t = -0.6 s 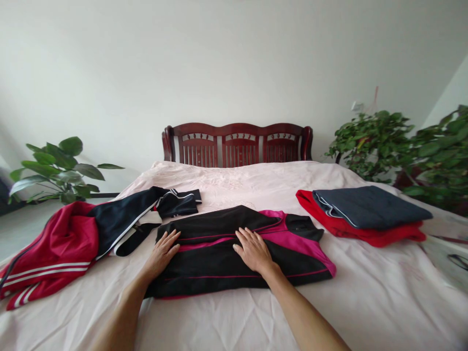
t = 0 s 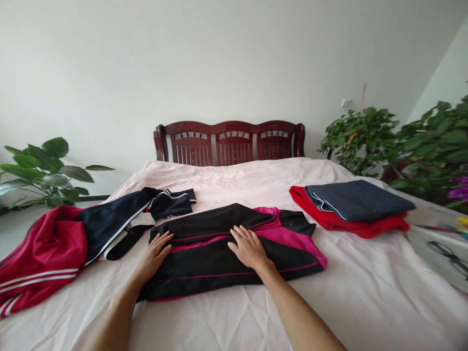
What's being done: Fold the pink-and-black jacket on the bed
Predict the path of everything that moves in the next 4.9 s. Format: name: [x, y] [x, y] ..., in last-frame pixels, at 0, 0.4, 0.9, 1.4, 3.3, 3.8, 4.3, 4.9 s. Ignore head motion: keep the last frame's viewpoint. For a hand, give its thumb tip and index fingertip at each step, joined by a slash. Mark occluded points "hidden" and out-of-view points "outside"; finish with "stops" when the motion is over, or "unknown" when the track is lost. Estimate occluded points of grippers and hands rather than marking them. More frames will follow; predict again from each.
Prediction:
pink-and-black jacket: [233, 253] [233, 253] [233, 253] [235, 249] [248, 247] [265, 249] [268, 250] [268, 251]
left hand: [170, 244]/[173, 234] [169, 244]/[173, 235] [158, 242]/[158, 240] [160, 259]/[152, 259] [195, 222]/[192, 209] [245, 216]/[231, 202] unknown

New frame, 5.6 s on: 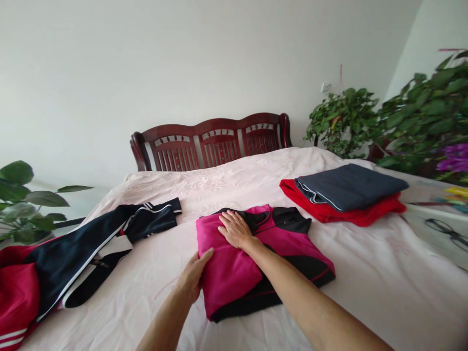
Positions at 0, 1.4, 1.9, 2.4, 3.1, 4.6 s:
pink-and-black jacket: [257, 258] [242, 268] [250, 275] [244, 274] [219, 281] [220, 283]
left hand: [216, 247]/[215, 245] [271, 281]/[260, 240] [305, 333]/[289, 278] [266, 319]/[272, 303] [160, 292]/[161, 289] [166, 264]/[167, 256]

